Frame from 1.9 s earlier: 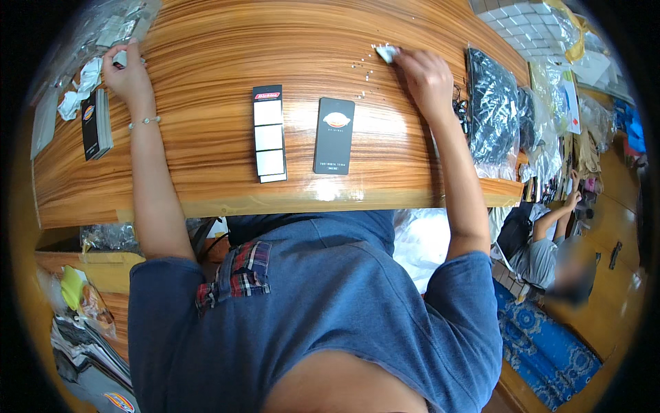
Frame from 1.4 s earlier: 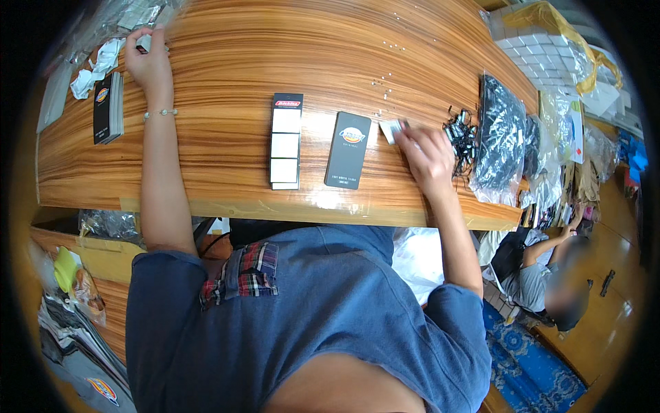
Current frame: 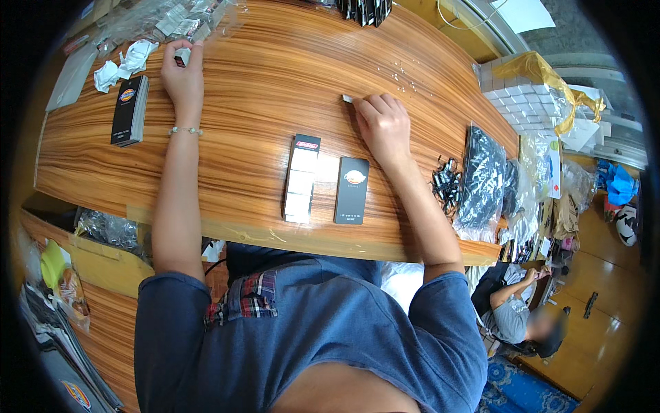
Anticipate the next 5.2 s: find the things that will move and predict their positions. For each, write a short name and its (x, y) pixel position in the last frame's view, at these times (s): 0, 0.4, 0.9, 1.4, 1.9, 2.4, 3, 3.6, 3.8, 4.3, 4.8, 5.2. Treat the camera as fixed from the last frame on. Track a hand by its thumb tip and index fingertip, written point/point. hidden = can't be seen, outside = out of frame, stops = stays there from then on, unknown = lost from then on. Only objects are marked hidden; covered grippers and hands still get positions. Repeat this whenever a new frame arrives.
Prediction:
small barcode tag: (348, 99) (401, 97) (403, 48) (380, 87) (401, 9) (408, 144) (446, 66) (459, 47) (462, 42) (431, 169) (411, 233) (393, 198)
stack of small barcode tags: (183, 56) (180, 57) (184, 55) (184, 59) (185, 55) (188, 56) (183, 60) (184, 55) (180, 60) (187, 51) (408, 244) (350, 196)
left hand: (201, 41)/(193, 49) (199, 42)/(192, 50) (198, 44)/(192, 54) (198, 49)/(191, 59) (199, 48)/(192, 57) (197, 46)/(188, 55) (191, 50)/(183, 59) (193, 47)/(186, 57) (193, 50)/(185, 60) (208, 34)/(197, 43) (409, 239)/(408, 213) (335, 149)/(344, 138)
right hand: (366, 107)/(366, 103) (414, 112)/(414, 110) (420, 60)/(416, 55) (398, 91)/(400, 93) (412, 16)/(412, 17) (422, 149)/(420, 142) (454, 75)/(455, 71) (455, 42)/(453, 41) (467, 50)/(466, 47) (436, 177)/(446, 161) (413, 243)/(430, 214) (394, 205)/(405, 186)

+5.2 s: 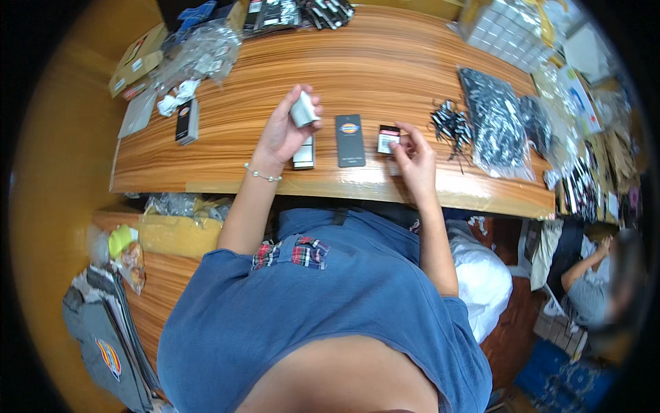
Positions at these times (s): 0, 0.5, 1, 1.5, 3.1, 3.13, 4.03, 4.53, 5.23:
small barcode tag: (389, 139) (386, 103) hidden hidden hidden hidden (395, 139) (397, 137) (397, 131)
stack of small barcode tags: (303, 109) (332, 115) (345, 118) (385, 123) (394, 139) stops
stack of black Dickies tags: (187, 121) (187, 121) (187, 121) (187, 121) (340, 95) (342, 105) (356, 144) stops
left hand: (301, 94)/(312, 91) (332, 94)/(349, 94) (355, 97)/(359, 91) (396, 117)/(390, 108) (338, 125)/(322, 111) (342, 128)/(328, 112) (305, 130)/(301, 106) (350, 141)/(344, 108) (342, 133)/(334, 106)
right hand: (393, 145)/(396, 126) (389, 108)/(397, 89) (346, 133)/(356, 104) (378, 136)/(399, 102) (341, 90)/(351, 64) (347, 92)/(354, 69) (402, 140)/(401, 121) (398, 138)/(402, 122) (398, 127)/(400, 119)

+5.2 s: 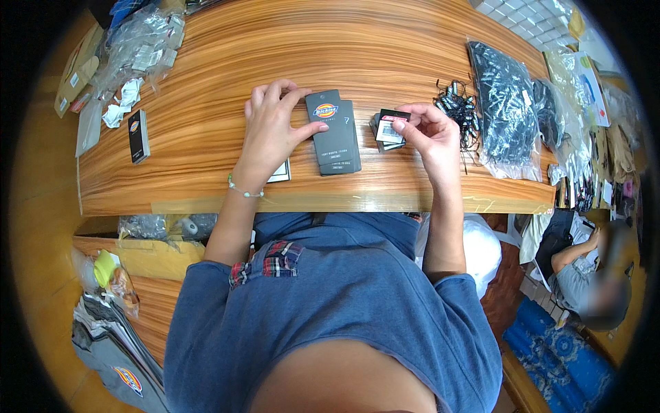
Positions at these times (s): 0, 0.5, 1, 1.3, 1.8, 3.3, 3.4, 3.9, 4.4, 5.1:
small barcode tag: (392, 127) (352, 146) (309, 114) (313, 113) (328, 131) (334, 139) (337, 143) (430, 197) (408, 213) (377, 118)
black Dickies hang tag: (329, 126) (335, 150) (317, 127) (321, 127) (331, 143) (336, 149) (338, 154) (420, 202) (398, 216) (375, 123)
black string with plastic seal: hidden hidden hidden hidden hidden (432, 174) (434, 181) (449, 157) (430, 175) (393, 161)
left hand: (321, 127)/(308, 92) (321, 129)/(314, 111) (297, 115)/(290, 95) (300, 111)/(294, 93) (314, 130)/(310, 108) (321, 137)/(317, 114) (324, 140)/(322, 117) (422, 191)/(432, 185) (405, 207)/(411, 198) (369, 120)/(368, 101)
right hand: (394, 122)/(397, 110) (356, 145)/(363, 121) (465, 158)/(468, 159) (486, 158)/(485, 162) (553, 150)/(545, 138) (457, 140)/(462, 144) (455, 141)/(460, 146) (463, 147)/(466, 135) (492, 130)/(489, 116) (401, 134)/(407, 132)

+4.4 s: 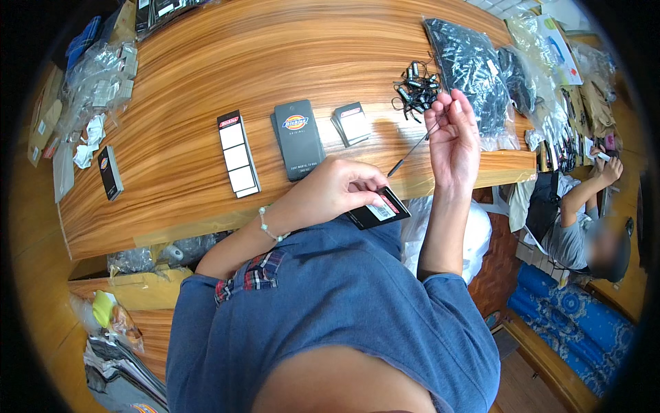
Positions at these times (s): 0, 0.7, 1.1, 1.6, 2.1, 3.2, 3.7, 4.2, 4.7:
small barcode tag: (384, 205) (334, 115) (347, 109) (347, 110) (350, 115) hidden hidden hidden (296, 143)
black Dickies hang tag: (375, 210) (332, 121) (342, 117) (344, 115) (347, 118) (358, 120) (292, 89) (342, 143) (288, 158)
black string with plastic seal: (400, 163) (358, 157) (347, 146) (351, 149) (353, 152) (355, 179) (353, 174) (367, 123) (320, 129)
left hand: (379, 200)/(384, 190) (325, 119)/(322, 99) (336, 125)/(333, 114) (342, 128)/(339, 118) (345, 130)/(343, 120) (346, 146)/(350, 130) (334, 147)/(347, 136) (319, 152)/(330, 139) (237, 142)/(223, 107)
right hand: (459, 107)/(454, 92) (362, 128)/(367, 124) (355, 120)/(365, 124) (356, 119)/(364, 123) (358, 123)/(368, 121) (364, 125)/(364, 100) (355, 118)/(355, 117) (426, 87)/(417, 83) (340, 123)/(334, 98)

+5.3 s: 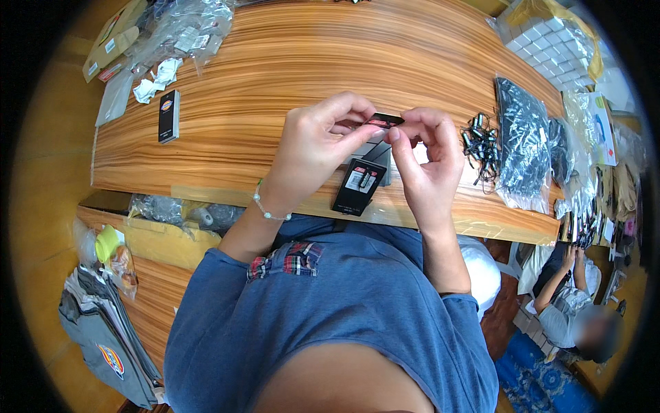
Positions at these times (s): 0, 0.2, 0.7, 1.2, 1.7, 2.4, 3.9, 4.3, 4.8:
small barcode tag: (363, 178) (375, 177) (376, 173) (361, 172) (374, 164) (395, 150) (387, 152) (383, 149) (369, 154)
black Dickies hang tag: (359, 187) (369, 186) (369, 183) (359, 184) (394, 158) (390, 165) (381, 157) (375, 155) (364, 161)
long tag with white panels: (377, 128) (391, 128) (389, 135) (341, 127) (393, 140) (366, 155) hidden hidden hidden
black string with plastic seal: (375, 163) (380, 170) (379, 170) (364, 170) (430, 130) (440, 114) (400, 129) (391, 121) (392, 136)
left hand: (376, 130)/(372, 112) (387, 138)/(386, 121) (388, 141)/(392, 126) (377, 151)/(384, 141) (378, 148)/(383, 139) (397, 150)/(390, 116) (390, 115)/(392, 105) (388, 110)/(391, 102) (393, 122)/(396, 122)
right hand: (395, 131)/(403, 116) (402, 134)/(413, 124) (406, 134)/(418, 118) (408, 136)/(397, 123) (496, 120)/(486, 114) (523, 96)/(510, 88) (404, 136)/(410, 122) (396, 131)/(402, 120) (398, 135)/(410, 120)

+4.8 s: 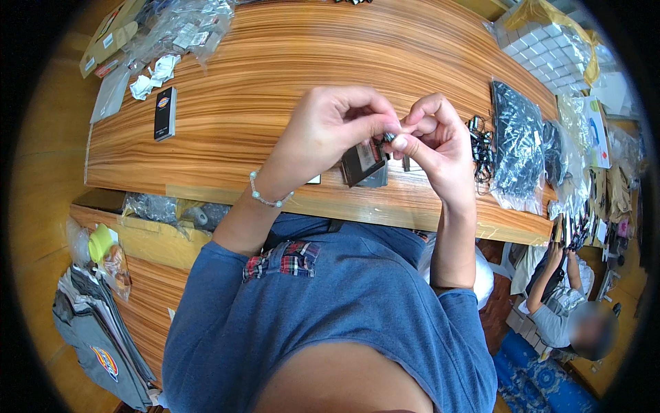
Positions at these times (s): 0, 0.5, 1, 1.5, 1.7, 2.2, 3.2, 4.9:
small barcode tag: (367, 154) (379, 141) (417, 98) (410, 72) (409, 77) (405, 65) stops
black Dickies hang tag: (362, 161) (371, 144) (412, 114) (409, 88) (408, 90) (404, 79) stops
long tag with white panels: hidden hidden (399, 138) (405, 104) (402, 104) (401, 92) stops
black string with plastic seal: (389, 136) (413, 102) (464, 54) (433, 39) (424, 44) (411, 37) stops
black Dickies hang tag: hidden hidden hidden (367, 152) (367, 152) (367, 152) (367, 152) (395, 176)
small barcode tag: hidden hidden (417, 153) (417, 153) (417, 153) (417, 153) (417, 153) (387, 163)
left hand: (391, 123)/(394, 123) (415, 78)/(418, 52) (412, 96)/(418, 72) (410, 74)/(412, 60) (403, 78)/(406, 60) (302, 231)/(330, 216) (242, 269)/(265, 257) (390, 155)/(398, 140)
right hand: (396, 135)/(408, 121) (413, 109)/(393, 115) (469, 51)/(450, 42) (442, 20)/(433, 22) (431, 12)/(424, 16) (459, 1)/(456, 9) (485, 350)/(466, 335) (477, 195)/(481, 196)

